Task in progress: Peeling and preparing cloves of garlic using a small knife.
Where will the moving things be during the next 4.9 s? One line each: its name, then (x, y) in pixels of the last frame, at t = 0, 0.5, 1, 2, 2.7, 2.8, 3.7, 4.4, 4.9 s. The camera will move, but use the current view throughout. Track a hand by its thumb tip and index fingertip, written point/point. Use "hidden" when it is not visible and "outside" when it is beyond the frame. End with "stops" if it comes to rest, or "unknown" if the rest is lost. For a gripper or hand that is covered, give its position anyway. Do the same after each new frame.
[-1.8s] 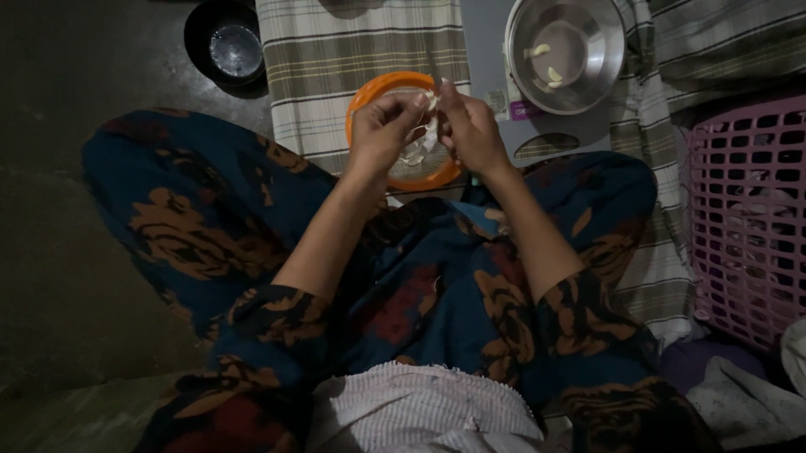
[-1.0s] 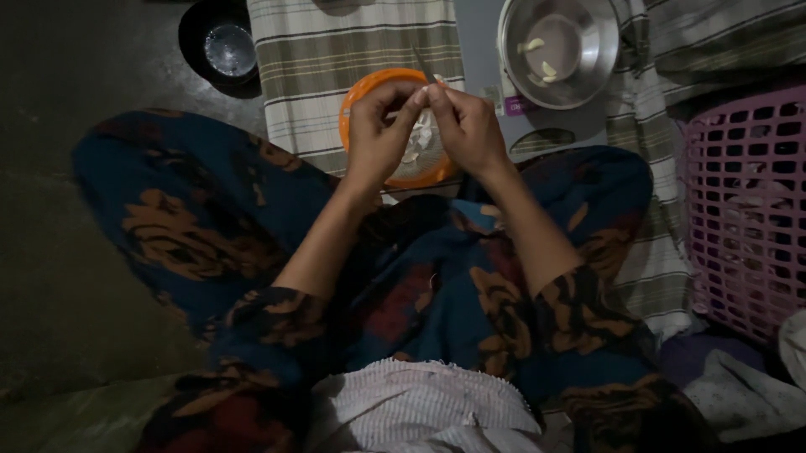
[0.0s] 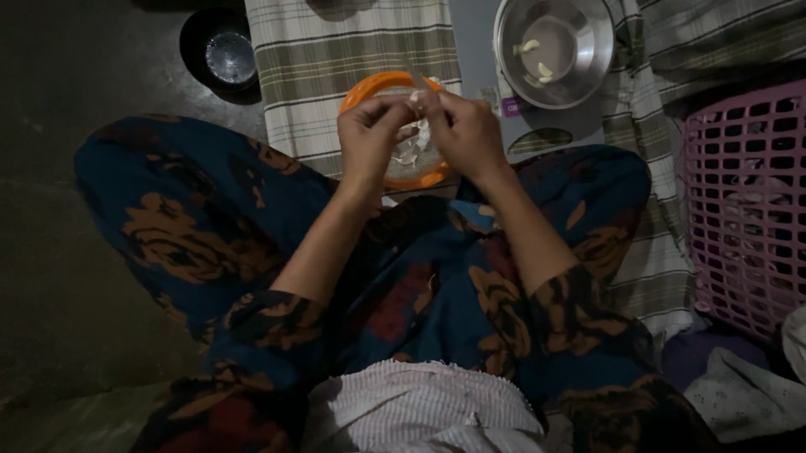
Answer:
small knife: (421, 83) (428, 81) (432, 84) (431, 91) (484, 97) (515, 73) (520, 75) (484, 107) (482, 104)
garlic clove: (414, 98) (425, 100) (423, 96) (430, 112) (440, 99) (476, 81) (494, 77) (528, 66) (528, 66)
left hand: (404, 103)/(414, 99) (421, 104)/(423, 82) (413, 96)/(416, 91) (392, 98)/(396, 92) (397, 111)/(395, 98) (392, 107)/(387, 94) (396, 140)/(398, 117) (435, 115)/(423, 110) (422, 108)/(424, 100)
right hand: (422, 98)/(433, 118) (437, 96)/(427, 130) (433, 85)/(436, 114) (428, 128)/(431, 117) (446, 97)/(449, 94) (480, 83)/(484, 78) (490, 74)/(495, 69) (441, 109)/(439, 97) (440, 110)/(440, 103)

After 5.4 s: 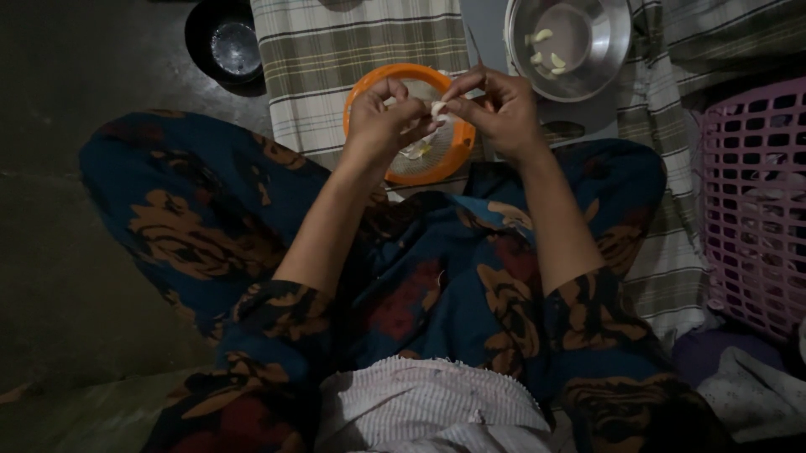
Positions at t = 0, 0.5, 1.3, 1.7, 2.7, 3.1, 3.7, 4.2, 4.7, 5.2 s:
small knife: (484, 78) (486, 74) (484, 87) (475, 88) (446, 77) (442, 79) (434, 72) (434, 77) (439, 78) (442, 79)
garlic clove: (438, 109) (439, 101) (433, 97) (434, 98) (421, 83) (431, 89) stops
left hand: (421, 104)/(409, 100) (411, 79)/(413, 104) (425, 96)/(425, 100) (422, 93)/(427, 101) (407, 80)/(414, 78) (416, 92)/(426, 82) (424, 92)/(428, 91) (424, 92)/(430, 91) (427, 89)/(438, 86) (426, 93)/(424, 93)
right hand: (448, 104)/(450, 98) (455, 92)/(451, 91) (440, 99)/(446, 92) (443, 92)/(445, 88) (446, 89)/(434, 91) (434, 94)/(425, 105) (443, 83)/(421, 101) (440, 89)/(418, 99) (439, 84)/(444, 103) (439, 83)/(451, 101)

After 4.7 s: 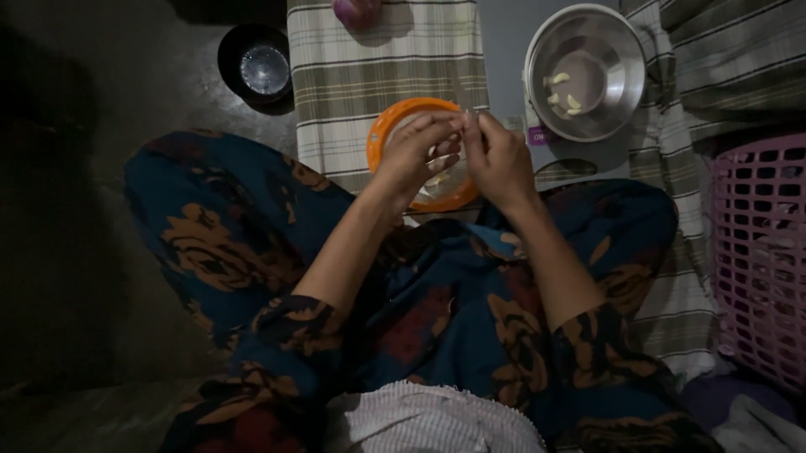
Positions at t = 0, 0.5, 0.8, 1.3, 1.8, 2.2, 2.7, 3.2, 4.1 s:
garlic clove: (458, 121) (460, 126) (442, 125) (455, 123) (437, 110) (430, 102) (456, 115) (452, 118) (456, 112)
left hand: (453, 123)/(464, 120) (452, 127)/(449, 126) (434, 120)/(417, 127) (453, 129)/(455, 132) (431, 107)/(437, 105) (424, 102)/(432, 93) (445, 117)/(454, 110) (447, 120)/(453, 114) (446, 111)/(449, 112)
right hand: (465, 119)/(467, 136) (465, 118)/(474, 135) (455, 127)/(469, 145) (464, 122)/(476, 142) (458, 130)/(473, 146) (459, 137)/(472, 131) (459, 121)/(474, 131) stops

